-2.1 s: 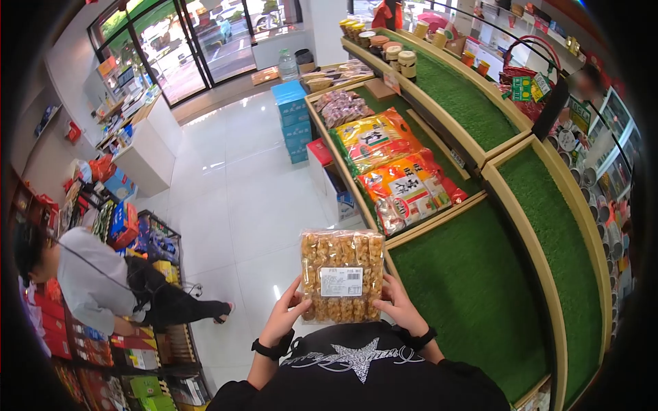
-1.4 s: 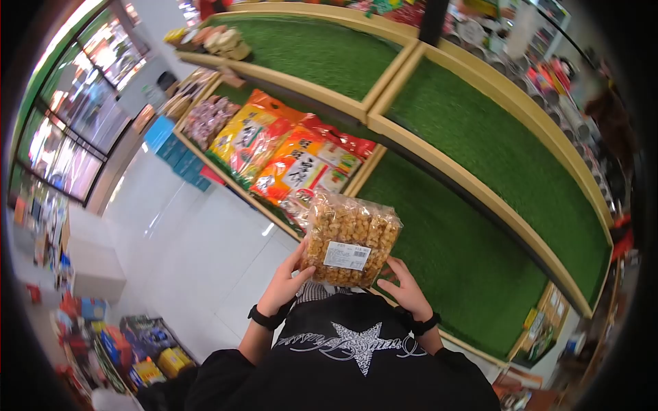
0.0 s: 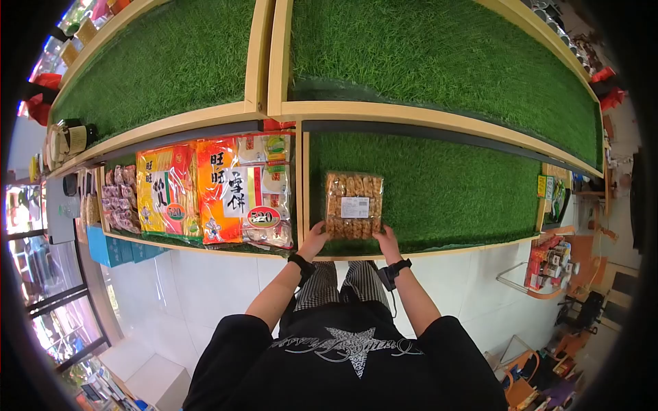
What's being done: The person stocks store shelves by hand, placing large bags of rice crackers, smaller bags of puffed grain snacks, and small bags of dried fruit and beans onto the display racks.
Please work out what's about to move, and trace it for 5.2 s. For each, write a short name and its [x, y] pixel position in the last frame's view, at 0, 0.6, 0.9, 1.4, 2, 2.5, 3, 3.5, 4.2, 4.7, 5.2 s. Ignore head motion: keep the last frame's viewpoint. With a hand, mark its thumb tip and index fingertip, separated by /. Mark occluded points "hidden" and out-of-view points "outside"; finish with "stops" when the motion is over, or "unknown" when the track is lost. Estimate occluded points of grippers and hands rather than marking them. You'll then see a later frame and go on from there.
clear pack of golden puffed grain snacks: [354, 206] [355, 156] stops
left hand: [329, 234]/[325, 222] [338, 193]/[333, 173] [332, 215]/[329, 198] [339, 253]/[341, 242] [486, 303]/[492, 296] [521, 319]/[526, 316] [550, 290]/[554, 287] [559, 281]/[562, 276] [569, 281]/[572, 273] [579, 249]/[581, 237] [579, 215]/[575, 205]
right hand: [373, 231]/[384, 223] [369, 196]/[385, 181] [373, 225]/[382, 209] [449, 315]/[447, 308] [478, 359]/[480, 356] [487, 354]/[487, 351] [527, 335]/[527, 333] [542, 313]/[541, 311] [557, 302]/[556, 299] [571, 264]/[570, 260] [576, 220]/[573, 217]

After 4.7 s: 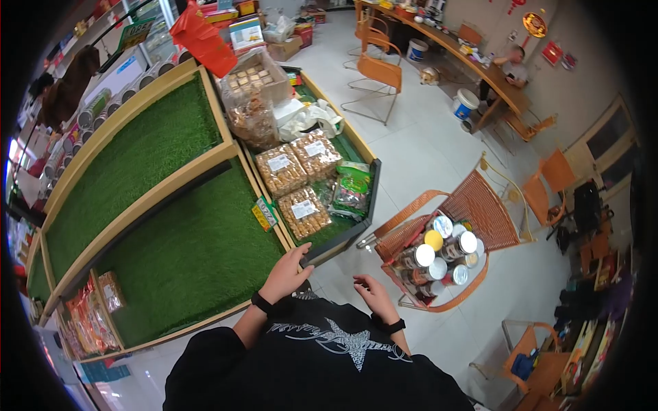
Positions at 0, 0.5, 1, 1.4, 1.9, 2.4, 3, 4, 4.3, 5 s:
clear pack of golden puffed grain snacks: [303, 213] [303, 213] [302, 209] [304, 211] [301, 205] [236, 329] outside outside outside outside
left hand: [312, 269]/[309, 247] [297, 213]/[292, 204] [301, 213]/[291, 224] [300, 214]/[289, 231] [313, 212]/[290, 215] [257, 365]/[237, 358] outside outside outside outside
right hand: [358, 287]/[357, 279] [337, 211]/[333, 210] [318, 197]/[320, 202] [314, 202]/[317, 207] [324, 199]/[322, 198] [261, 309]/[241, 292] [239, 400]/[217, 396] [152, 397]/[144, 393] [139, 407]/[130, 401] [125, 409]/[118, 401]

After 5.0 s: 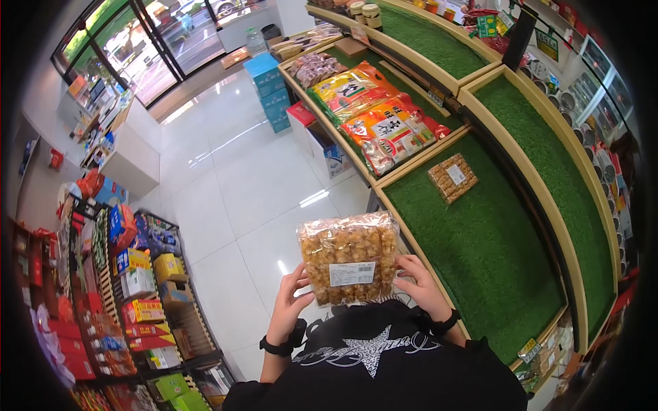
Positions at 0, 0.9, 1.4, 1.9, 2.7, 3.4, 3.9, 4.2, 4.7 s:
clear pack of golden puffed grain snacks: [350, 260] [460, 193] [444, 186] [433, 188] [433, 195] stops
left hand: [313, 297]/[304, 265] [437, 193]/[433, 174] [436, 177]/[429, 173] [429, 179]/[424, 174] [436, 184]/[438, 180] [472, 314]/[483, 303] [462, 375]/[473, 373] [479, 397]/[484, 398] [514, 391]/[525, 382]
right hand: [396, 283]/[394, 255] [472, 227]/[481, 216] [453, 204]/[452, 207] [439, 196]/[443, 211] [452, 280]/[453, 283] [392, 397]/[393, 398] outside outside outside

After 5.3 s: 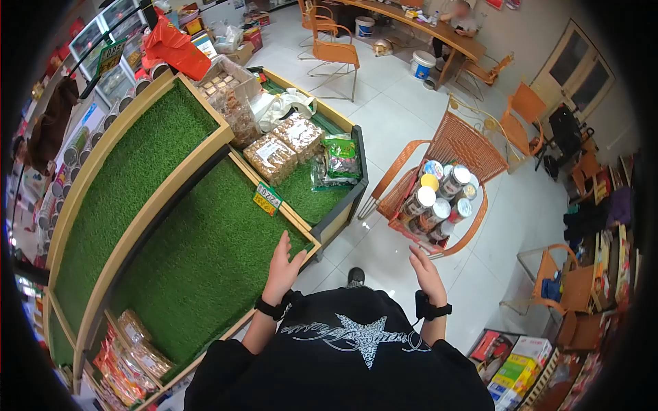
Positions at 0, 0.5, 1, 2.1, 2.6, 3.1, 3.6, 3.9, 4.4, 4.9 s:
clear pack of golden puffed grain snacks: [270, 157] [270, 157] [270, 157] [269, 155] [280, 154] [278, 303] [301, 393] outside outside outside
left hand: [303, 252]/[284, 232] [317, 240]/[291, 228] [278, 213]/[257, 207] [264, 158]/[257, 175] [284, 165]/[273, 171] [293, 322]/[279, 331] [333, 397]/outside outside outside outside
right hand: [412, 258]/[411, 248] [411, 215]/[404, 213] [367, 173]/[362, 175] [289, 154]/[290, 153] [306, 148]/[304, 146] [299, 269]/[283, 264] [311, 355]/[279, 359] [276, 374]/[250, 377] [206, 379]/[193, 379] [181, 386]/[167, 382]

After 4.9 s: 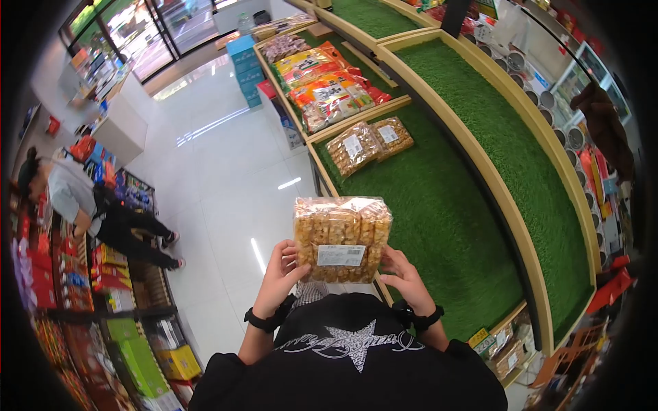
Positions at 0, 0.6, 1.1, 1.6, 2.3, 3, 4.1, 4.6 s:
clear pack of golden puffed grain snacks: [341, 240] [338, 179] [386, 166] [406, 177] [404, 167] stops
left hand: [308, 268]/[297, 245] [293, 192]/[300, 164] [363, 161]/[367, 150] [405, 166]/[397, 157] [396, 160]/[396, 148] [368, 142]/[376, 145] [384, 348]/[402, 348] [420, 380]/[436, 376]
right hand: [382, 277]/[383, 246] [355, 228]/[370, 207] [392, 194]/[403, 189] [416, 184]/[420, 192] [405, 178]/[410, 192] [367, 244]/[372, 245] [275, 401]/[281, 403] outside

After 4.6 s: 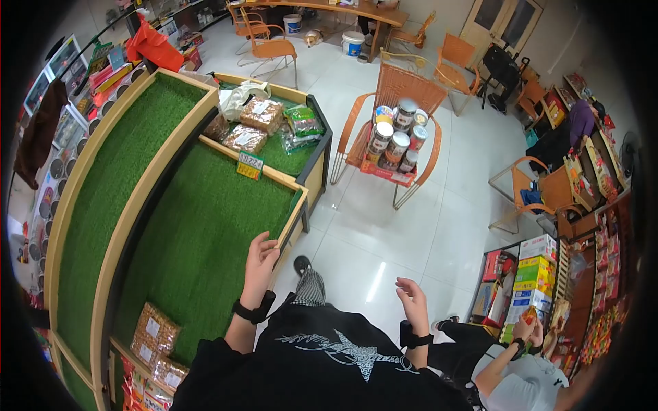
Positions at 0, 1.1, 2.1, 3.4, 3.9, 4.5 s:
clear pack of golden puffed grain snacks: [262, 112] [262, 112] [259, 111] [332, 238] [353, 306] [240, 357]
left hand: [278, 252]/[269, 234] [230, 166]/[231, 164] [261, 120]/[262, 129] [369, 255]/[352, 282] [388, 302]/[379, 335] [283, 362]/[276, 386]
right hand: [399, 291]/[400, 281] [301, 122]/[300, 122] [275, 106]/[277, 106] [332, 203]/[305, 210] [341, 266]/[318, 281] [237, 314]/[215, 325]

